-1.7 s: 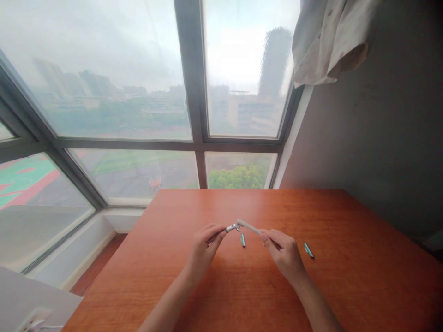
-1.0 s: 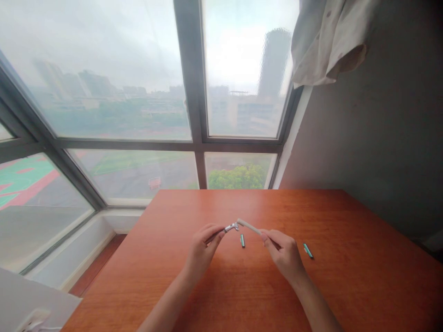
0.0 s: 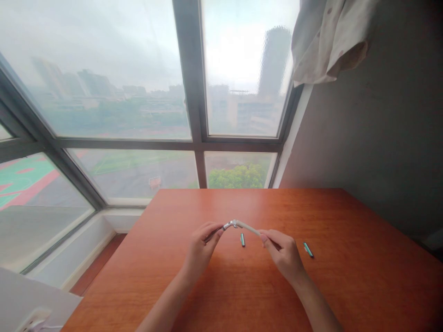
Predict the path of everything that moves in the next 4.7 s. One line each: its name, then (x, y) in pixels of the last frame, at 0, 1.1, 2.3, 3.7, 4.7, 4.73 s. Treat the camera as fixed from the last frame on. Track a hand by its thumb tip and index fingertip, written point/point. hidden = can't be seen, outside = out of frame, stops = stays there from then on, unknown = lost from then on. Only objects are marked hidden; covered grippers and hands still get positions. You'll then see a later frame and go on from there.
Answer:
silver and black razor handle: (219, 231) (219, 231) (219, 231) (226, 241) stops
left hand: (222, 232)/(226, 229) (222, 232)/(226, 229) (222, 232)/(226, 229) (230, 235)/(234, 234) stops

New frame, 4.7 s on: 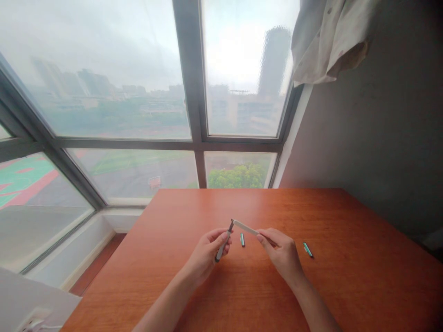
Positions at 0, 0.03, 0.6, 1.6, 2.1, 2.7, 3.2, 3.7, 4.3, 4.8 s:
right hand: (260, 237)/(255, 236) (260, 237)/(255, 236) (261, 236)/(256, 235) (259, 236)/(254, 239) (257, 238)/(252, 241) (259, 236)/(254, 239) (260, 236)/(255, 240) (258, 239)/(254, 248) (257, 238)/(255, 251) (258, 236)/(257, 250)

